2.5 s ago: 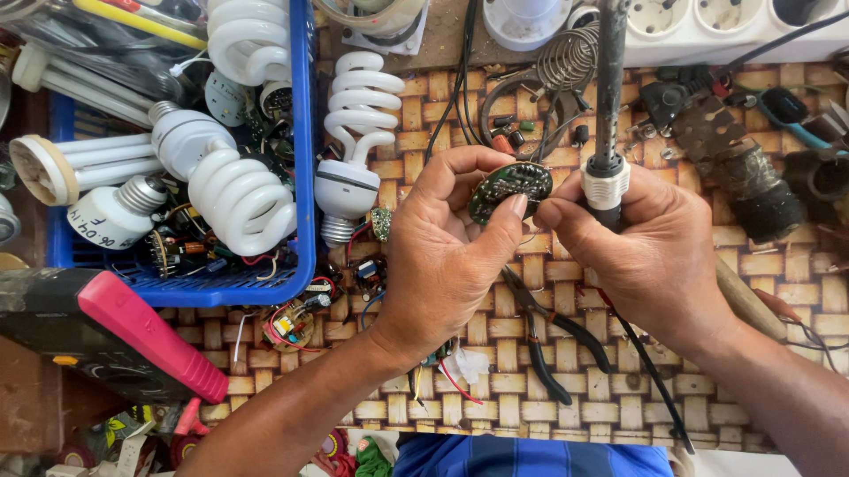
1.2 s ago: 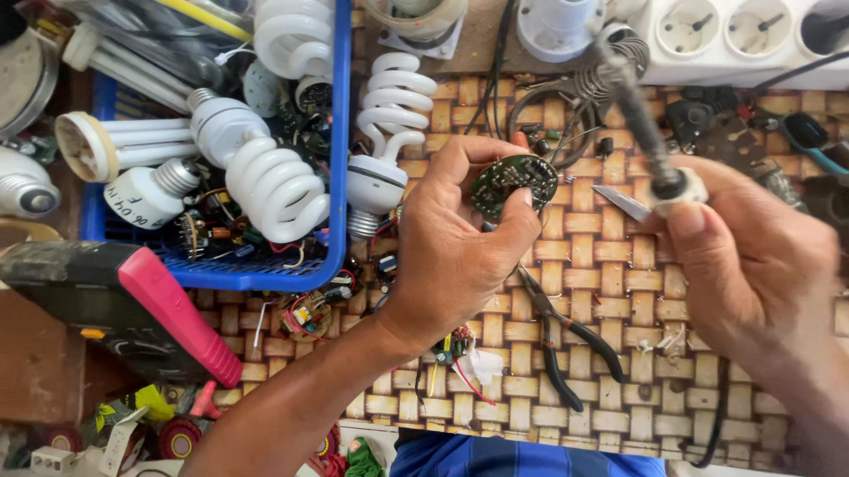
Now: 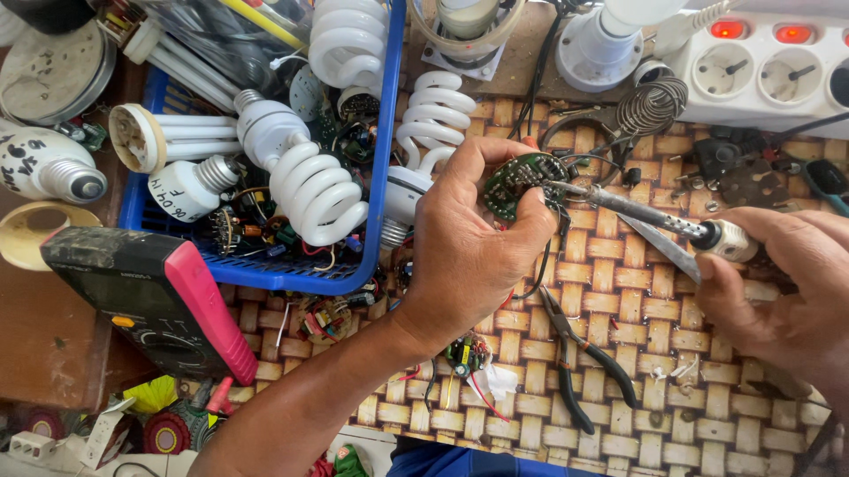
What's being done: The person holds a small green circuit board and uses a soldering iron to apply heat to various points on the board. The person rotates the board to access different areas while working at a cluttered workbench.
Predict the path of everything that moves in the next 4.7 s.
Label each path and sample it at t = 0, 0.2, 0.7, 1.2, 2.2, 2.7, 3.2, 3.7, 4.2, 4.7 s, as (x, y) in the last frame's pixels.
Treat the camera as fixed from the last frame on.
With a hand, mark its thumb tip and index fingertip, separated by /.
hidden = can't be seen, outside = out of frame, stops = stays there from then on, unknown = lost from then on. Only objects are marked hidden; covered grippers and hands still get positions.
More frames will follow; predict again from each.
round green circuit board: (525, 184) (524, 183) (522, 179) (521, 171) (531, 162) (527, 166) (511, 150) (515, 171) stops
soldering iron: (683, 228) (681, 228) (677, 224) (677, 220) (688, 213) (669, 228) (651, 221) (640, 242) stops
metal tweezers: (661, 244) (660, 243) (656, 239) (654, 235) (662, 242) (647, 237) (637, 232) (642, 232) stops
left hand: (532, 197)/(533, 159) (532, 197)/(532, 160) (531, 193)/(529, 156) (532, 182)/(523, 146) (542, 176)/(532, 138) (535, 176)/(531, 140) (518, 159)/(512, 123) (517, 181)/(519, 139) (522, 186)/(518, 149) (520, 183)/(519, 147)
right hand: (702, 255)/(718, 225) (695, 255)/(712, 225) (695, 244)/(711, 221) (691, 234)/(706, 206) (698, 234)/(722, 198) (682, 256)/(702, 221) (668, 244)/(692, 217) (651, 265)/(669, 245) stops

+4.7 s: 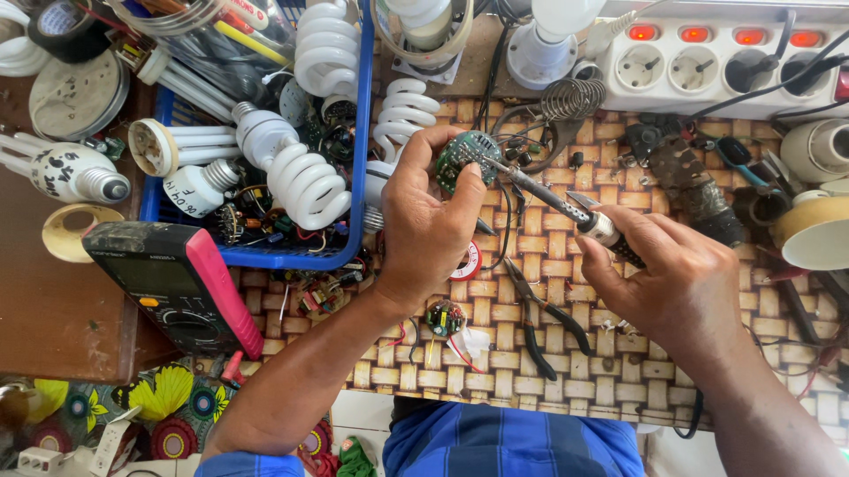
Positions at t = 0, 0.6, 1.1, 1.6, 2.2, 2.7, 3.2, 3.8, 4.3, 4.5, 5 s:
round green circuit board: (468, 160) (469, 159) (471, 158) (472, 158) (474, 158) (472, 157) (446, 145) (526, 210) (545, 230) (547, 234) (550, 224)
soldering iron: (580, 216) (580, 215) (584, 216) (583, 215) (586, 216) (592, 213) (633, 191) (649, 191) (639, 208) (643, 211) (656, 206)
metal tweezers: (582, 201) (583, 200) (583, 201) (582, 201) (584, 201) (590, 202) (600, 212) (589, 204) stops
left hand: (471, 168)/(469, 139) (469, 167)/(467, 136) (473, 166)/(470, 135) (473, 165)/(473, 133) (474, 166)/(475, 133) (474, 165)/(475, 132) (452, 159)/(451, 110) (558, 240)/(541, 177) (574, 263)/(556, 192) (576, 268)/(560, 196) (567, 262)/(557, 189)
right hand: (587, 235)/(600, 213) (587, 234)/(601, 212) (593, 232)/(602, 211) (591, 234)/(599, 211) (595, 232)/(605, 212) (601, 232)/(615, 210) (641, 215)/(651, 198) (604, 226)/(612, 215) (592, 256)/(598, 237) (599, 255)/(599, 244) (608, 242)/(608, 234)

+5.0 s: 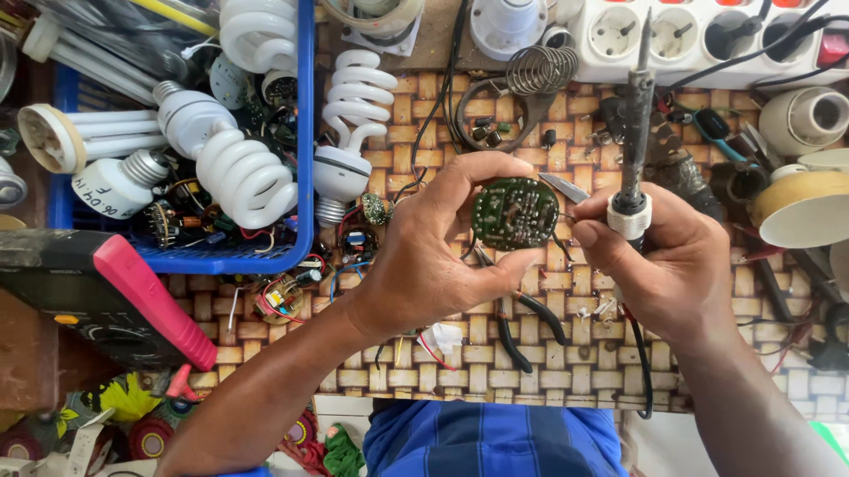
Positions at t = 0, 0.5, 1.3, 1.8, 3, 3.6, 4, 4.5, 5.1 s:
round green circuit board: (515, 213) (449, 135) (430, 106) (440, 110) (453, 142) (455, 145) (456, 150) (459, 153) (465, 153)
soldering iron: (630, 188) (604, 193) (586, 192) (589, 195) (571, 205) (569, 208) (569, 208) (575, 211) (579, 201)
left hand: (535, 255)/(521, 174) (462, 178)/(420, 70) (430, 160)/(412, 59) (440, 163)/(419, 62) (433, 188)/(464, 89) (437, 195)/(468, 92) (469, 193)/(461, 95) (462, 193)/(467, 108) (456, 192)/(472, 113)
right hand: (579, 228)/(580, 219) (622, 231)/(611, 169) (600, 213)/(605, 181) (601, 219)/(610, 183) (586, 225)/(592, 194) (581, 226)/(586, 193) (582, 225)/(585, 195) (589, 229)/(594, 200) (590, 235)/(601, 188)

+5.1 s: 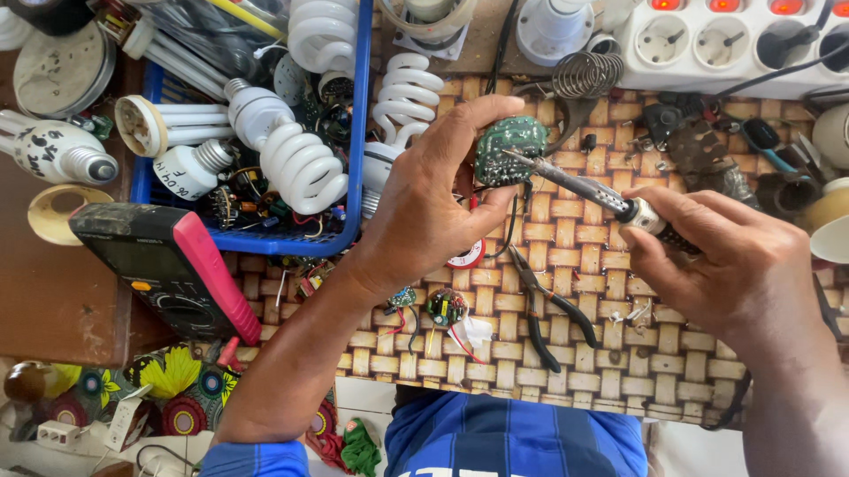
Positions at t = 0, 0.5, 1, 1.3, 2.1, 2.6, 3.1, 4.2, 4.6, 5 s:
round green circuit board: (511, 151) (514, 153) (517, 151) (515, 150) (516, 151) (509, 144) (505, 144) (500, 164) stops
soldering iron: (618, 204) (622, 208) (621, 206) (623, 208) (622, 209) (647, 200) (637, 206) (633, 213) stops
metal tweezers: (600, 187) hidden hidden hidden hidden (617, 203) (614, 202) (606, 188) stops
left hand: (498, 189)/(520, 113) (507, 187)/(530, 112) (507, 190)/(524, 103) (509, 189)/(524, 107) (508, 189)/(527, 109) (515, 184)/(510, 92) (516, 180)/(507, 104) (542, 207)/(492, 128) (542, 213)/(485, 125) (532, 194)/(497, 121)
right hand: (627, 237)/(642, 191) (633, 232)/(647, 195) (630, 232)/(650, 196) (631, 232)/(645, 196) (634, 233)/(646, 200) (658, 223)/(668, 193) (647, 228)/(657, 192) (644, 228)/(647, 201) stops

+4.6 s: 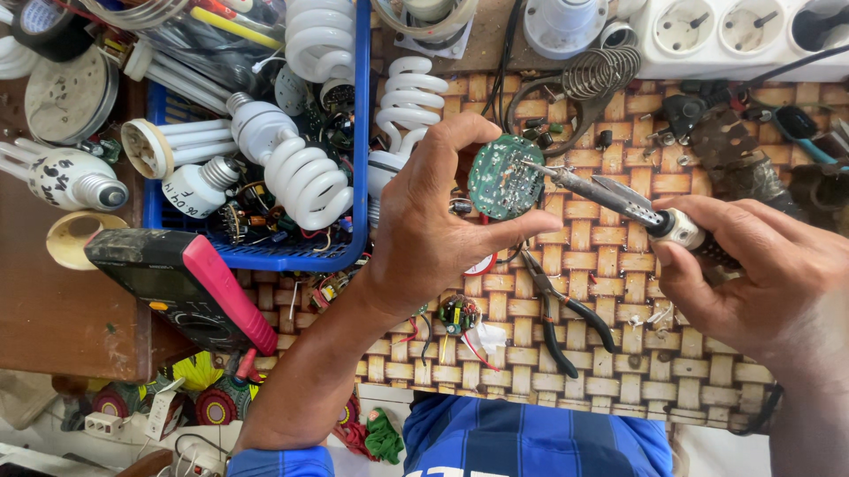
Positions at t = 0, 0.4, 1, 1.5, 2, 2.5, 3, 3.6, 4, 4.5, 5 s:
round green circuit board: (505, 176) (507, 170) (507, 170) (507, 171) (509, 171) (510, 169) (510, 167) (514, 159) (508, 154) stops
soldering iron: (650, 217) (651, 215) (649, 216) (652, 219) (653, 219) (654, 217) (654, 215) (675, 201) (668, 203) (660, 206) (656, 207)
left hand: (554, 226)/(490, 138) (543, 204)/(503, 133) (537, 197)/(507, 134) (538, 203)/(513, 138) (539, 205)/(512, 135) (541, 211)/(511, 133) (541, 205)/(512, 124) (532, 201)/(515, 117) (522, 191)/(511, 112) stops
right hand: (663, 236)/(667, 206) (663, 234)/(667, 203) (660, 234)/(664, 200) (665, 235)/(669, 203) (669, 232)/(677, 212) (668, 233)/(681, 207) (668, 230)/(678, 206) (684, 224)/(702, 191) (680, 223)/(697, 190) (678, 221)/(686, 198) (670, 225)/(691, 197)

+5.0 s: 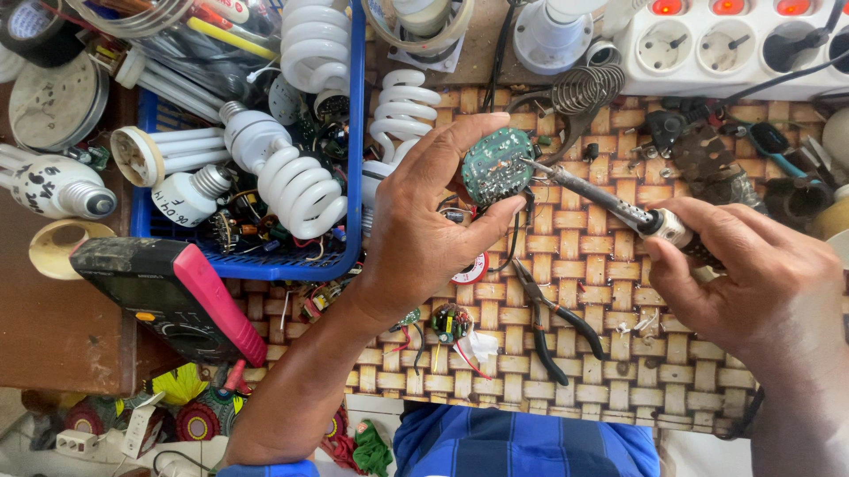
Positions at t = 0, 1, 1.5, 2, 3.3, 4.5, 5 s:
round green circuit board: (497, 167) (497, 168) (496, 167) (498, 165) (501, 150) (500, 161) (500, 161)
left hand: (516, 198)/(502, 123) (519, 199)/(495, 131) (517, 200)/(494, 128) (521, 199)/(496, 123) (516, 196)/(487, 107) (522, 195)/(497, 124) (519, 196)/(496, 122)
right hand: (655, 235)/(674, 208) (650, 231)/(671, 198) (648, 229)/(665, 196) (654, 228)/(668, 196) (652, 240)/(663, 207) (648, 242)/(657, 211) (648, 239)/(656, 211)

